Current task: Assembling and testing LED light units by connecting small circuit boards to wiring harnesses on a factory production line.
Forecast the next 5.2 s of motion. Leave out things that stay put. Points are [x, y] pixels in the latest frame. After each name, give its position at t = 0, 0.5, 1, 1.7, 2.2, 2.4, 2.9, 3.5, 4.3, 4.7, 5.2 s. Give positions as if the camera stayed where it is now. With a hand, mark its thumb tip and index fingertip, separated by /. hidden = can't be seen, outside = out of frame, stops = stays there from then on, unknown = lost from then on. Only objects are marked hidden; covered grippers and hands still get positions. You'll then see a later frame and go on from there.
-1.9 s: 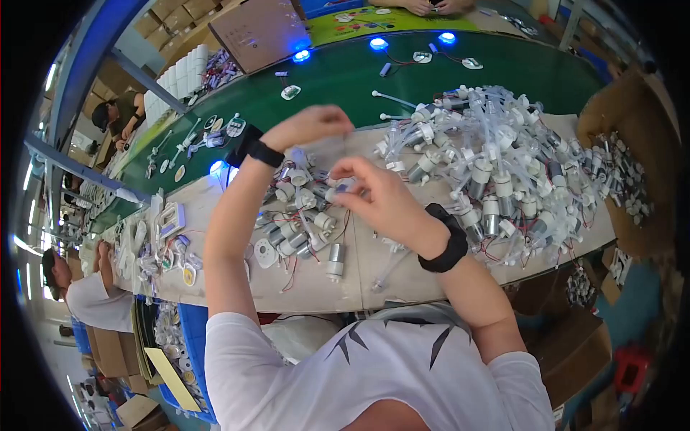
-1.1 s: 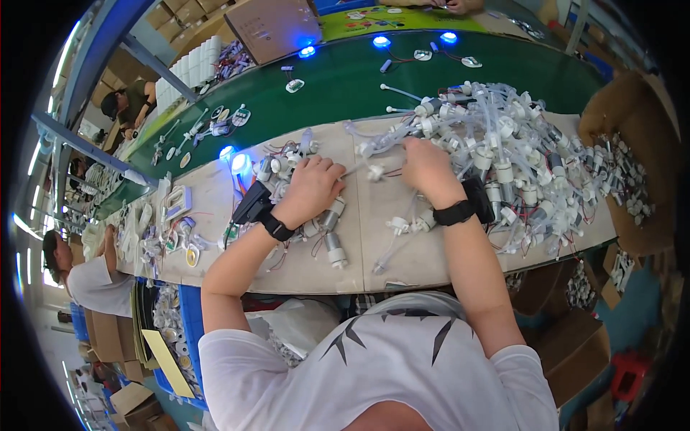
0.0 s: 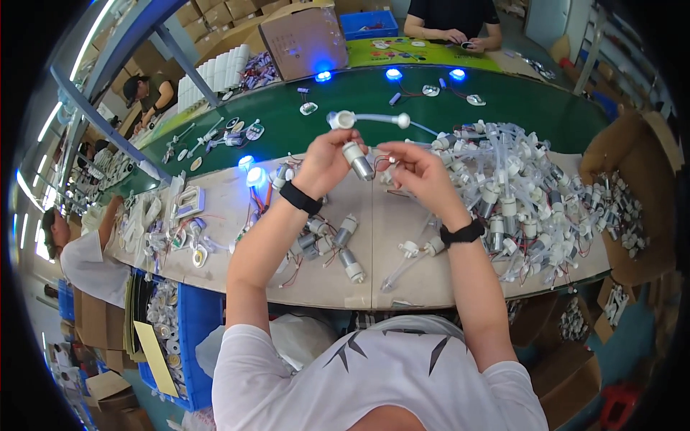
white cap with green circuit board, battery and blue LED: [308, 108] [308, 108] [304, 109] [309, 105] [316, 100] [357, 121] [380, 160] [387, 161] [383, 166] [385, 166] [378, 137]
small pump motor with tubes and wires: [358, 159] [391, 181] [388, 170] [376, 189] [403, 192] [402, 190] [389, 189] hidden hidden hidden [393, 192]
left hand: [349, 130]/[354, 127] [341, 134]/[332, 144] [303, 102]/[289, 110] [279, 108]/[272, 114] [320, 112]/[308, 109] [363, 136]/[347, 124] [384, 160]/[378, 166] [387, 166]/[391, 161] [389, 172]/[385, 163] [389, 176]/[388, 162] [373, 140]/[375, 141]
right hand: [390, 170]/[382, 151] [392, 175]/[388, 170] [387, 179]/[392, 175] [388, 177]/[390, 173] [408, 156]/[408, 154] [408, 155]/[410, 152] [394, 168]/[397, 166] [402, 164]/[403, 164] [400, 169]/[398, 169] [399, 171]/[398, 171] [417, 157]/[418, 160]

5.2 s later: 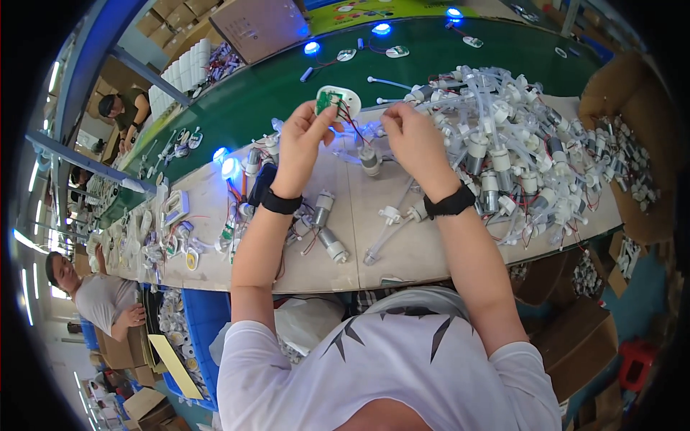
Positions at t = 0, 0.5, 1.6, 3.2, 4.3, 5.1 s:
white cap with green circuit board, battery and blue LED: [337, 103] [202, 25] [206, 126] stops
small pump motor with tubes and wires: [369, 158] [242, 66] [207, 108] stops
white cap with green circuit board, battery and blue LED: [346, 55] [346, 55] [346, 55] [304, 124] [332, 156] [295, 80]
small pump motor with tubes and wires: hidden [370, 144] [380, 113] hidden hidden [368, 136]
left hand: [329, 108]/[333, 108] [203, 31]/[209, 31] [302, 79]/[294, 74] [296, 74]/[295, 65] [317, 80]/[346, 77] [296, 80]/[299, 77]
right hand: [386, 117]/[389, 120] [380, 157]/[381, 154] [386, 107]/[384, 93] unknown

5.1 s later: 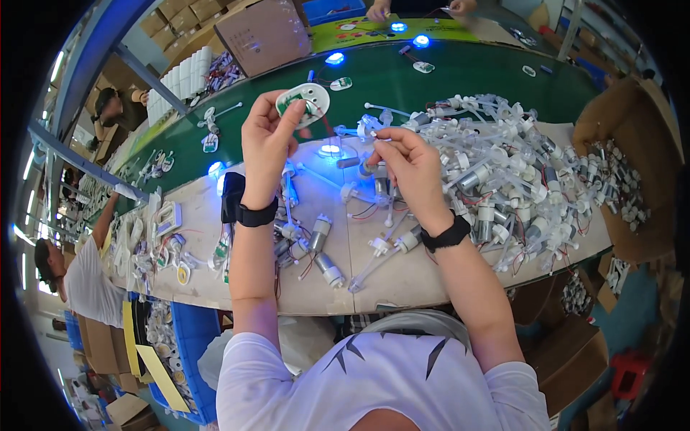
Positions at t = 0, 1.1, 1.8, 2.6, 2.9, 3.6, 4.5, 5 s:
white cap with green circuit board, battery and blue LED: [303, 105] [370, 135] [372, 138] [373, 136] [372, 141] [375, 138] stops
small pump motor with tubes and wires: [370, 164] [379, 190] stops
left hand: [302, 103]/[305, 99] [373, 142]/[376, 134] [378, 147]/[377, 135] [375, 145]/[375, 139] [377, 148]/[371, 148] [377, 148]/[376, 137] [374, 147]/[378, 140] [375, 147]/[376, 134]
right hand: [380, 144]/[376, 139] [388, 145]/[390, 143] [391, 145]/[392, 143] [391, 145]/[391, 142] [389, 147]/[389, 146] [391, 146]/[389, 143] stops

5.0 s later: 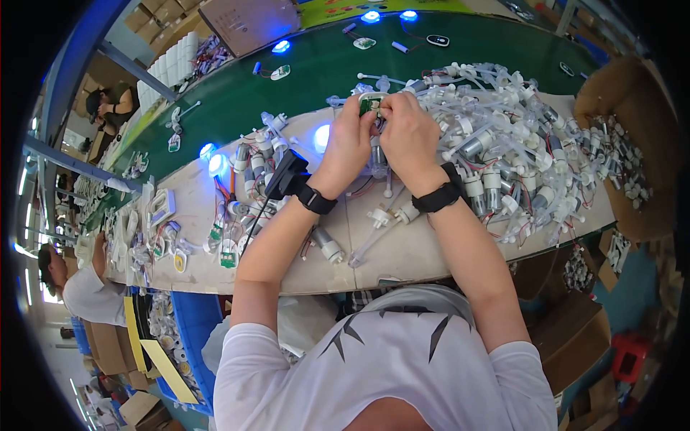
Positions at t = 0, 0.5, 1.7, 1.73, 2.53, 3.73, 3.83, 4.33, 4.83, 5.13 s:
white cap with green circuit board, battery and blue LED: [372, 105] [368, 92] [137, 41] [137, 48] [173, 147] stops
small pump motor with tubes and wires: [378, 159] [379, 150] [187, 61] [183, 68] [163, 139] stops
white cap with green circuit board, battery and blue LED: [280, 72] [280, 72] [280, 72] [280, 72] [266, 78] [341, 130] [348, 136] [290, 100] [289, 104] [297, 118]
small pump motor with tubes and wires: hidden hidden [375, 157] [375, 157] [382, 162] [380, 131] [376, 80] [366, 128] [363, 173] [362, 166]
left hand: [369, 114]/[370, 102] [363, 98]/[364, 92] [142, 42]/[144, 41] [140, 51]/[141, 51] [264, 92]/[260, 76] [369, 132]/[365, 126] [354, 122]/[351, 120] [279, 84]/[287, 86] [280, 88]/[290, 88] [292, 104]/[298, 101]
right hand: [388, 110]/[387, 107] [387, 102]/[386, 100] [384, 148]/[382, 133] [384, 151]/[382, 136] [388, 138]/[394, 123] [367, 49]/[371, 50] [407, 37]/[406, 40] [423, 82]/[409, 83] [365, 169]/[345, 151] [338, 164]/[330, 152]

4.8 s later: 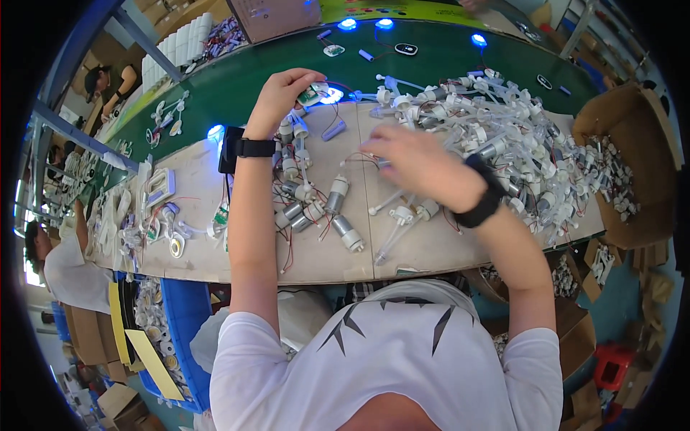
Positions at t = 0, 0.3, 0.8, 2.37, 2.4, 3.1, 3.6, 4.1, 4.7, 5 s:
white cap with green circuit board, battery and blue LED: [312, 94] [316, 109] [363, 105] [378, 109] [378, 109] [385, 108] [384, 95] [339, 17] outside [168, 43]
small pump motor with tubes and wires: [388, 167] [388, 160] [387, 148] hidden hidden [395, 143] [403, 144] [390, 80] [273, 26] [215, 73]
small pump motor with tubes and wires: hidden hidden hidden hidden hidden hidden hidden [399, 147] [399, 147] [389, 128]
left hand: [312, 76]/[321, 78] [322, 93]/[326, 91] [372, 110]/[370, 95] [383, 112]/[390, 89] [383, 113]/[390, 89] [388, 117]/[391, 89] [381, 99]/[379, 95] [323, 24]/[321, 20] outside [176, 38]/[168, 43]
right hand: [390, 163]/[373, 144] [358, 158]/[350, 146] [383, 121]/[379, 115] [398, 114]/[400, 113] [397, 114]/[399, 113] [399, 114]/[403, 113] [418, 96]/[419, 96] [405, 118]/[407, 120] [394, 134]/[404, 106] [390, 130]/[396, 108]

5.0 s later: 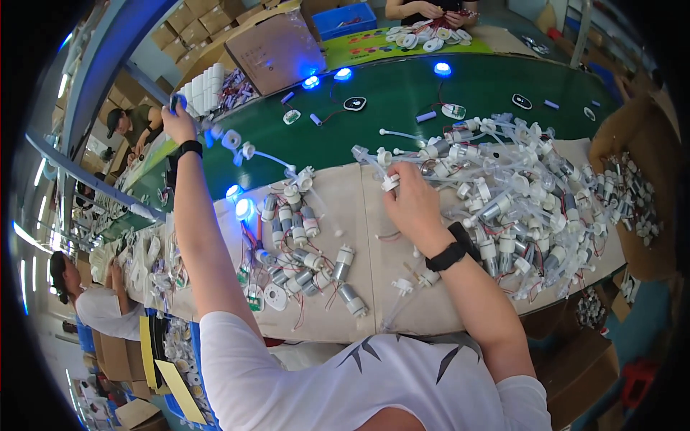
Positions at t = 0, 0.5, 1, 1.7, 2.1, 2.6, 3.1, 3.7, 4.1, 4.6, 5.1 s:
white cap with green circuit board, battery and blue LED: [177, 105] [208, 152] stops
small pump motor with tubes and wires: [224, 137] [221, 165] stops
white cap with green circuit board, battery and blue LED: [291, 116] hidden hidden [305, 154] [317, 156] [316, 153] [362, 190] [367, 198] [367, 189] [366, 192] [368, 179]
small pump motor with tubes and wires: [392, 189] [399, 195] [406, 200] [420, 213] [417, 206] [413, 198] hidden hidden hidden hidden hidden
left hand: [184, 98]/[178, 103] [298, 113]/[283, 113] [297, 117]/[289, 120] [312, 162]/[312, 135] [318, 159]/[317, 143] [317, 157]/[320, 143] [357, 186]/[369, 176] [364, 185]/[371, 180] [366, 188]/[374, 168] [373, 192]/[375, 173] [368, 185]/[371, 174]
right hand: [394, 191]/[397, 168] [391, 193]/[395, 167] [415, 166]/[414, 145] [432, 195]/[419, 179] [388, 216]/[390, 205] [386, 242]/[384, 239] [375, 198]/[378, 192] [382, 192]/[383, 188] stops

